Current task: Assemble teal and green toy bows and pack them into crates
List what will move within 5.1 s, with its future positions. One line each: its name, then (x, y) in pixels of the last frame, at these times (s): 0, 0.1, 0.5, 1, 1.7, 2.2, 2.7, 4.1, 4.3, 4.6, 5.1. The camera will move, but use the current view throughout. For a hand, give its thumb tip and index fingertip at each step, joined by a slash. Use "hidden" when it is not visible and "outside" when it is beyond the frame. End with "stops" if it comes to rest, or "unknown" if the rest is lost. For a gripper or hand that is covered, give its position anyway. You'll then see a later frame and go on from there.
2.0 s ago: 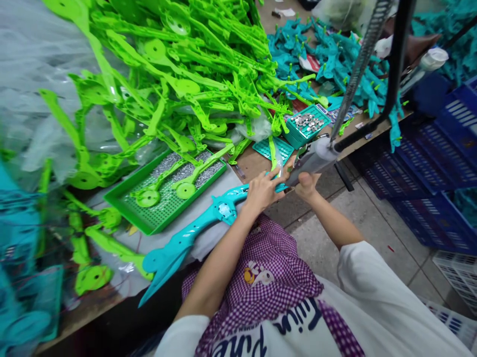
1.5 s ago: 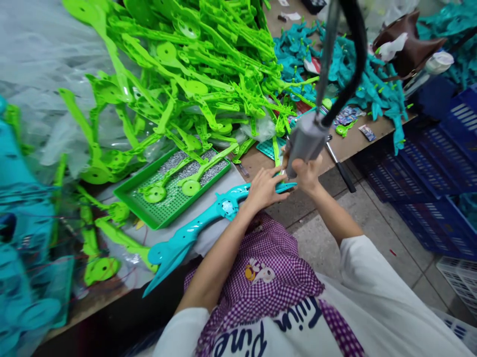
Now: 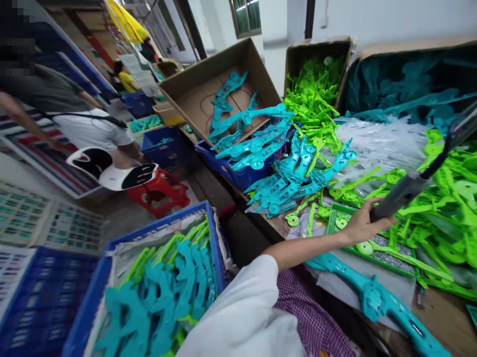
teal and green toy bow: (373, 296) (373, 296) (373, 296) (382, 292) (389, 297) (382, 293) (372, 273) (379, 279) (378, 288) (390, 297) (391, 294)
gray hanging electric screwdriver: (399, 196) (394, 196) (374, 198) (388, 178) stops
thin metal pick tool: hidden hidden hidden (421, 285) (421, 285) (421, 285) (421, 285) (421, 285) (421, 285) (427, 288) (366, 258)
left hand: (400, 222)/(386, 200) (397, 220)/(384, 201) (366, 228)/(362, 207) (298, 239)/(298, 234) (307, 235)/(305, 231) (308, 232)/(310, 229) (302, 214)/(305, 216) (301, 235)/(304, 228) (306, 250)/(302, 235) (315, 267)/(309, 245) (331, 271)/(324, 236)

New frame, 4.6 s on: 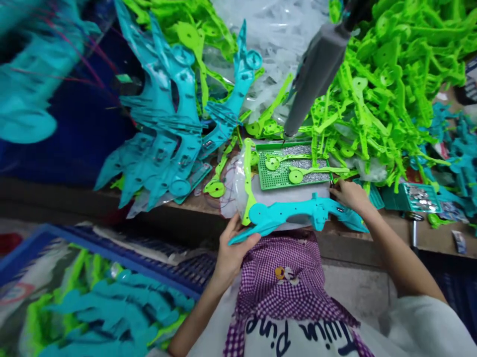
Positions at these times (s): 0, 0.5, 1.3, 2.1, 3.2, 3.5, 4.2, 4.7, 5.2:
teal and green toy bow: (318, 210) (313, 212) (292, 219) (309, 209) (314, 209) (313, 210) (317, 204) (315, 207) (307, 203)
thin metal pick tool: (333, 184) (305, 209) hidden (310, 153) (341, 193) stops
left hand: (259, 234)/(246, 211) (276, 235)/(256, 196) (292, 255)/(274, 200) (223, 220)/(241, 190) (221, 218)/(234, 180) (255, 180)/(255, 167) (225, 188)/(235, 174) (224, 187)/(226, 184) (229, 186)/(224, 183)
right hand: (330, 189)/(336, 189) (328, 215)/(320, 211) (275, 245)/(297, 252) (328, 178)/(322, 170) (260, 203)/(264, 198) (262, 206)/(259, 195) (270, 214)/(258, 219) (254, 209)/(250, 214) (367, 208)/(364, 207)

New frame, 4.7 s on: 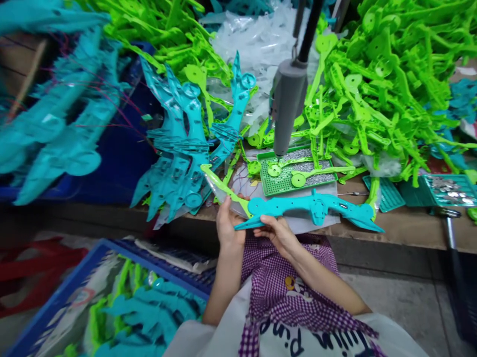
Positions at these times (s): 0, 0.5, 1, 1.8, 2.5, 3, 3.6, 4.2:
teal and green toy bow: (317, 207) (311, 204) (308, 205) (312, 205) (312, 206) (324, 203) (319, 203) (318, 204)
left hand: (226, 195)/(230, 192) (232, 194)/(228, 191) (231, 193)/(216, 189) (217, 118)/(216, 115) (225, 115)/(221, 111) (329, 210)/(328, 214) (336, 205)/(341, 210) (339, 204)/(340, 211)
right hand: (255, 214)/(254, 219) (379, 205)/(378, 205) (368, 207)/(370, 213) (369, 210)/(368, 205) (368, 210)/(367, 204) (411, 179)/(396, 165) (361, 206)/(354, 202) (359, 207)/(352, 203)

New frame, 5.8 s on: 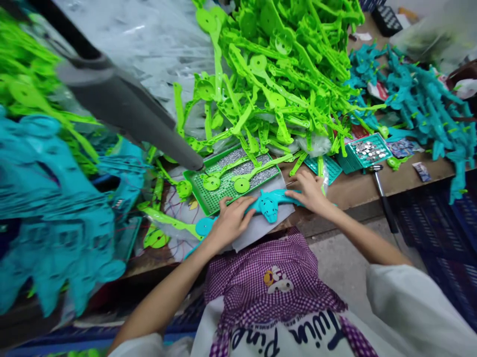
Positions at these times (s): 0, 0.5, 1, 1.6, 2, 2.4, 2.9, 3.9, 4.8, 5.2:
gray hanging electric screwdriver: (130, 109) (154, 73) (219, 140) (217, 141) (248, 119) (316, 166) (321, 168) (234, 87) stops
left hand: (253, 209)/(259, 198) (254, 212)/(259, 198) (255, 212)/(260, 201) (255, 212)/(259, 201) (255, 212)/(260, 199) (255, 211)/(258, 198) (255, 211)/(258, 198) (249, 214)/(256, 202) (239, 234)/(234, 228) (317, 252)/(314, 235)
right hand: (283, 192)/(287, 185) (132, 92)/(150, 85) (193, 148)/(201, 158) (195, 151)/(208, 164) (230, 135)/(223, 146) (307, 182)/(278, 172) (311, 178)/(289, 172) (327, 172)/(330, 171) (361, 165)/(356, 173) (372, 165)/(364, 173)

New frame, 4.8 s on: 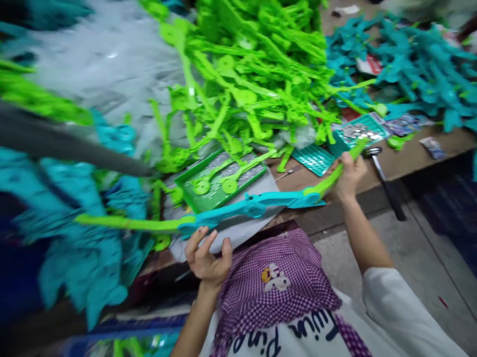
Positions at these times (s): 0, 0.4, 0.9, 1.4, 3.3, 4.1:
teal and green toy bow: (253, 206) (257, 204) (247, 206) (241, 194) (292, 209) (255, 232)
left hand: (223, 235)/(215, 229) (306, 247)/(303, 230) (313, 198)/(307, 185) (315, 221)/(305, 210) (178, 238)/(170, 228) (242, 230)/(246, 222)
right hand: (343, 149)/(341, 159) (354, 147)/(344, 158) (360, 149)/(351, 161) (358, 148)/(347, 161) outside/(433, 163) (390, 230)/(372, 229)

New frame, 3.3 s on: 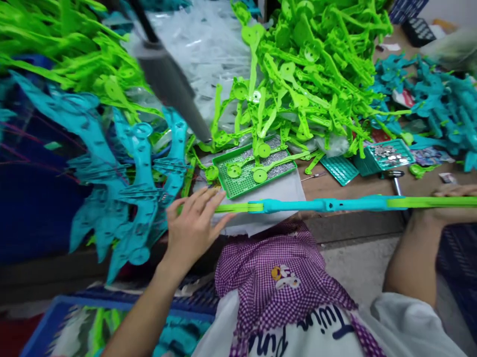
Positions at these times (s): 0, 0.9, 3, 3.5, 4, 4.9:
teal and green toy bow: (328, 205) (287, 221) (280, 206) (280, 209) (273, 206) (280, 204)
left hand: (220, 210)/(215, 199) (282, 214)/(279, 210) (270, 201)/(272, 199) (270, 206)/(273, 195) (262, 203)/(268, 201) (271, 198)/(267, 191)
right hand: outside/(459, 192) (411, 246)/(391, 242) unknown

